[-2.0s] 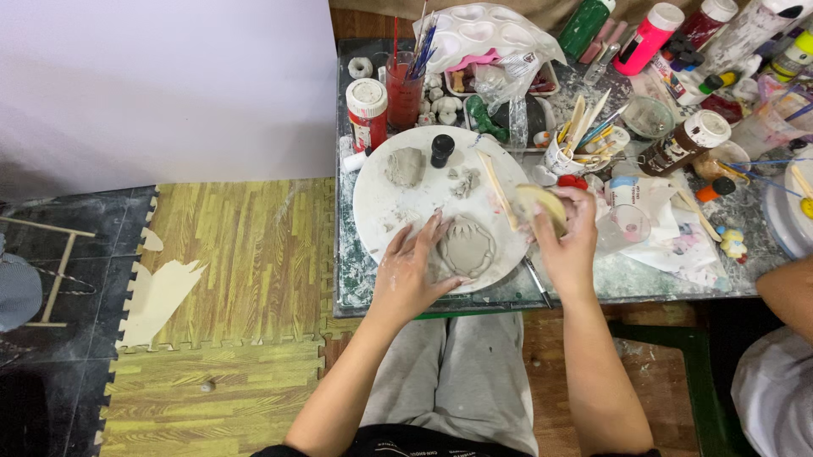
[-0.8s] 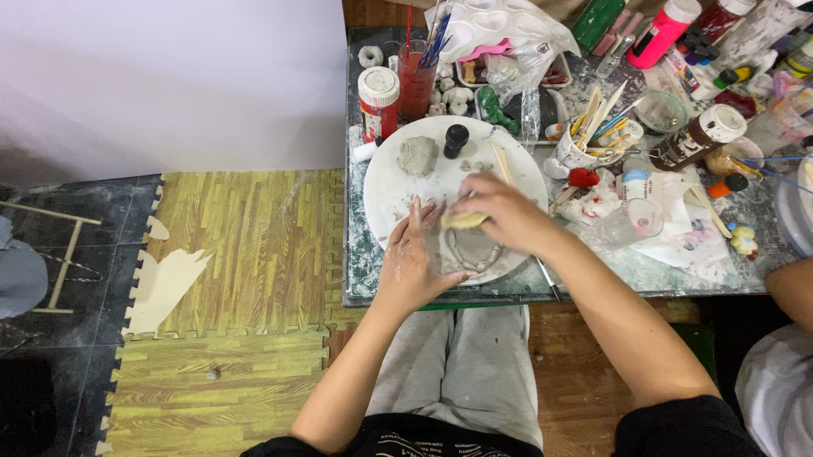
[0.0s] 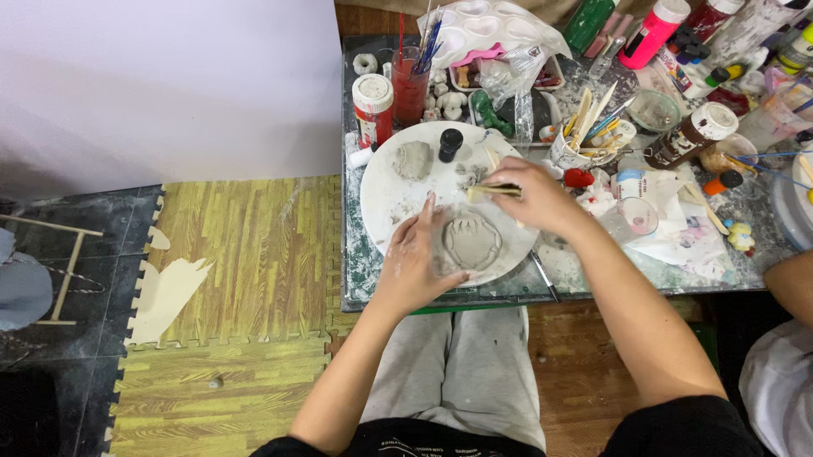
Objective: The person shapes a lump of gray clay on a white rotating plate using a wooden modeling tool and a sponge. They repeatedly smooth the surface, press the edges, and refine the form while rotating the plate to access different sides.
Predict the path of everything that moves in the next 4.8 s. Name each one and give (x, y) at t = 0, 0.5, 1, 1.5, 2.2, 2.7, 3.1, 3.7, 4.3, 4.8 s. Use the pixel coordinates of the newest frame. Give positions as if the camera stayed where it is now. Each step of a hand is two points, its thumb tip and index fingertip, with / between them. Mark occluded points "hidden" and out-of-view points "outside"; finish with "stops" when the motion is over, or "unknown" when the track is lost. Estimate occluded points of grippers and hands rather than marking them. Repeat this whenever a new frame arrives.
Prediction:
yellow sponge: (493, 192) (484, 206) (479, 223) (502, 211) (493, 231) (511, 226) (509, 241) (510, 242) (514, 277) (516, 260)
left hand: (466, 278)/(427, 194) (463, 254)/(410, 181) (445, 251)/(410, 178) (446, 252)/(420, 179) (458, 214)/(456, 173) (466, 214)/(457, 169) (473, 225)/(472, 183) (476, 220)/(468, 180) (483, 233)/(475, 183) (485, 234)/(482, 186)
right hand: (491, 201)/(482, 189) (496, 213)/(470, 198) (499, 225)/(470, 214) (513, 217)/(491, 204) (509, 240)/(489, 223) (523, 232)/(501, 215) (528, 250)/(507, 233) (524, 253)/(506, 233) (510, 275)/(503, 260) (510, 263)/(509, 252)

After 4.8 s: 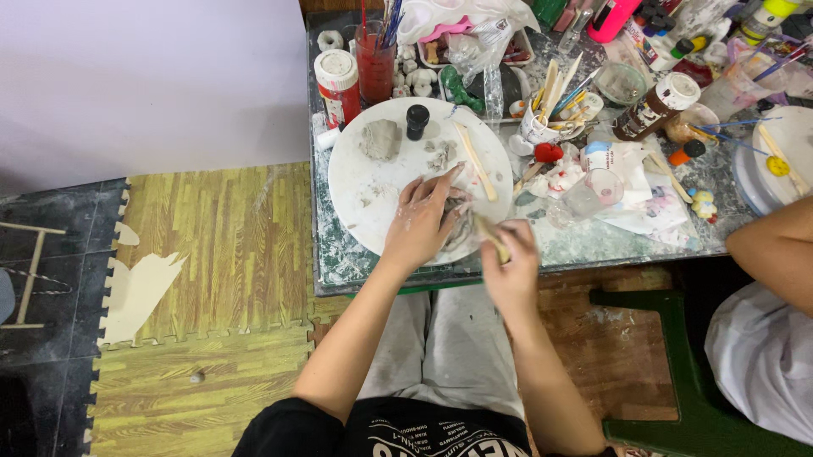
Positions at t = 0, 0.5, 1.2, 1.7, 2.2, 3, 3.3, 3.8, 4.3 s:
yellow sponge: (492, 237) (475, 262) (501, 229) (464, 232) (469, 233) (488, 237) (490, 234) (452, 264) (467, 250)
gray clay dish: (453, 225) (453, 225) (453, 225) (453, 225) (453, 225) (453, 225) (453, 225) (447, 218) (462, 209)
left hand: (460, 213)/(456, 164) (455, 208)/(454, 163) (451, 204)/(450, 161) (452, 257)/(424, 175) (448, 256)/(431, 178) (443, 274)/(427, 176) (448, 275)/(427, 179) (455, 259)/(417, 188) (460, 261)/(436, 211)
right hand: (486, 241)/(485, 230) (469, 265)/(474, 252) (500, 238)/(493, 218) (471, 239)/(451, 233) (484, 235)/(456, 239) (495, 246)/(465, 243) (496, 242)/(465, 241) (470, 275)/(449, 255) (476, 265)/(469, 250)

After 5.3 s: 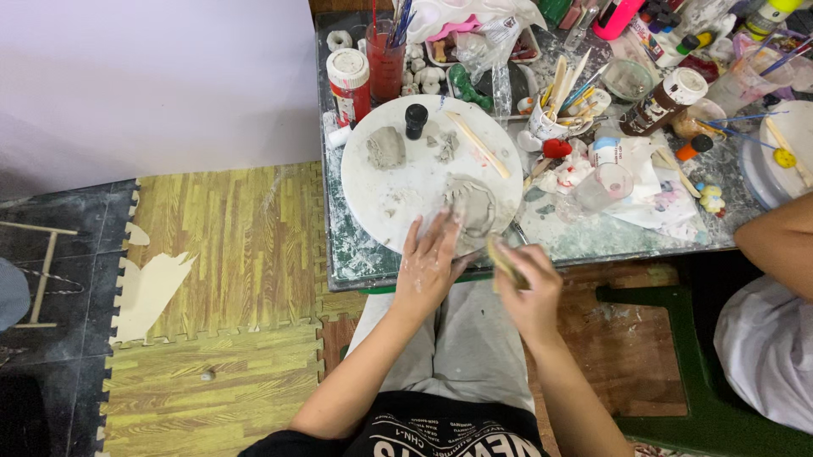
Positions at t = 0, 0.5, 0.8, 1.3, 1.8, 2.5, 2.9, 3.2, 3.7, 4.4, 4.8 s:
yellow sponge: (504, 261) (521, 253) (524, 244) (493, 243) (473, 225) (468, 230) (483, 236) (476, 242) (502, 240) (492, 249) (501, 253)
left hand: (474, 258)/(456, 215) (461, 268)/(459, 242) (464, 274)/(457, 234) (468, 278)/(455, 229) (458, 265)/(428, 217) (450, 266)/(423, 212) (448, 263)/(423, 210) (447, 261)/(425, 209) (447, 257)/(430, 212) (460, 272)/(457, 231) (472, 278)/(476, 232)
right hand: (498, 264)/(499, 245) (515, 251)/(517, 235) (521, 245)/(525, 229) (496, 253)/(489, 231) (484, 232)/(464, 221) (485, 237)/(466, 228) (497, 243)/(468, 228) (498, 247)/(471, 238) (513, 251)/(493, 236) (495, 257)/(488, 236) (503, 252)/(498, 232)

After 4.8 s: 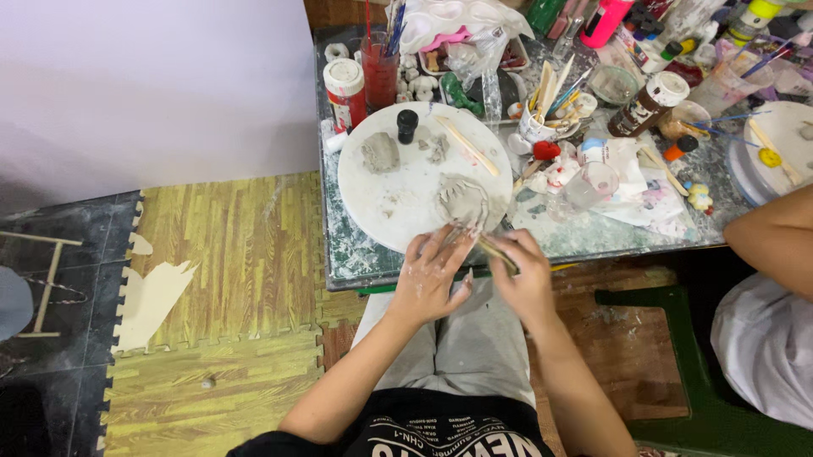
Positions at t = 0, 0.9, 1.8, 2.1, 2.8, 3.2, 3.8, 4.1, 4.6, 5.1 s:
yellow sponge: (497, 254) (518, 233) (497, 247) (469, 236) (505, 230) (519, 200) (484, 171) stops
gray clay dish: (462, 202) (462, 202) (462, 202) (462, 202) (459, 205) (444, 211) stops
left hand: (468, 278)/(471, 234) (462, 280)/(459, 235) (464, 268)/(442, 212) (455, 264)/(437, 213) (447, 266)/(431, 217) (441, 252)/(404, 192) (443, 240)/(404, 185) (443, 244)/(404, 188) (441, 248)/(409, 178) (442, 249)/(421, 181)
right hand: (499, 253)/(493, 233) (515, 232)/(518, 214) (491, 244)/(488, 223) (481, 251)/(462, 236) (501, 236)/(491, 218) (514, 200)/(526, 171) (451, 252)/(477, 214) (449, 254)/(486, 210) (440, 244)/(489, 198) (445, 240)/(485, 194)

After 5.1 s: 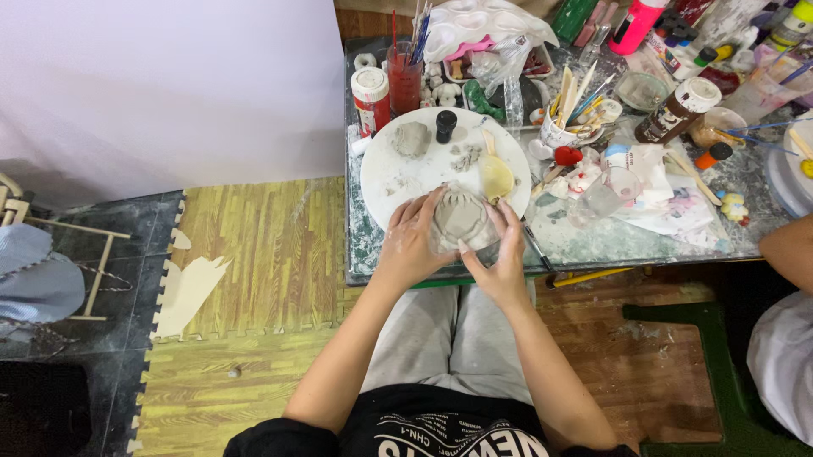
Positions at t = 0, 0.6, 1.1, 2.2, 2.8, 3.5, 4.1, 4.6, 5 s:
yellow sponge: (495, 176) (495, 176) (495, 176) (495, 176) (502, 173) (448, 183) (439, 192) stops
left hand: (461, 253)/(441, 186) (456, 203)/(445, 160) (452, 199)/(443, 160) (431, 233)/(421, 195) (447, 236)/(419, 184) (456, 254)/(403, 189) (460, 253)/(402, 185) (464, 250)/(406, 184) (466, 250)/(410, 185)
right hand: (464, 244)/(505, 199) (481, 236)/(506, 189) (458, 249)/(496, 194) (458, 257)/(501, 212) (497, 192)/(516, 163) (462, 179)/(440, 175) (440, 202)/(432, 193) stops

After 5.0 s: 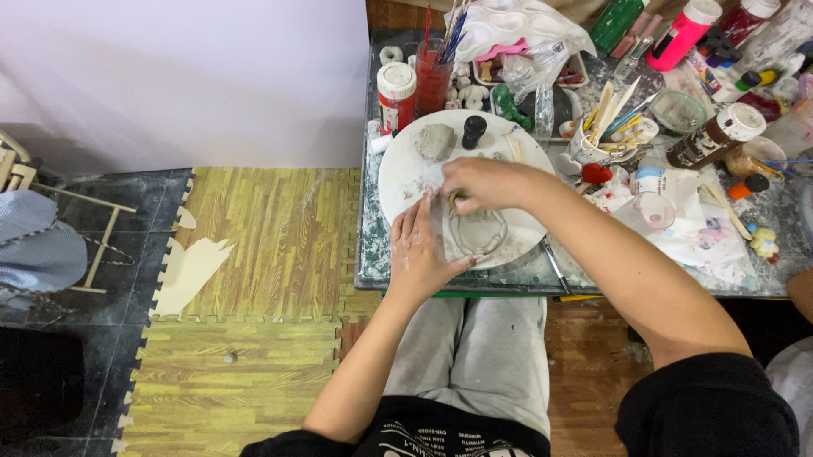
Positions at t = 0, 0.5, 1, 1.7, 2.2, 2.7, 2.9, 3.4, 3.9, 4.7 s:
yellow sponge: (456, 199) (463, 186) (513, 175) (522, 212) (522, 228) (522, 228) (519, 218) (528, 168) stops
wooden modeling tool: (516, 149) (516, 149) (516, 149) (516, 149) (518, 163) (572, 155) (543, 203) (551, 168) (527, 192) (520, 195)
left hand: (478, 259)/(426, 188) (477, 261)/(430, 188) (472, 265)/(449, 191) (472, 236)/(453, 175) (464, 214)/(465, 174) (465, 213)/(462, 182) (461, 211)/(457, 177) (463, 211)/(452, 172) (460, 208)/(444, 166) (464, 216)/(453, 178)
right hand: (456, 211)/(448, 198) (459, 206)/(452, 196) (498, 178)/(494, 166) (516, 214)/(503, 201) (523, 188)/(534, 173) (563, 192)/(562, 178) (533, 236)/(536, 221) (551, 197)/(568, 176) (521, 209)/(522, 191) (503, 207)/(500, 205)

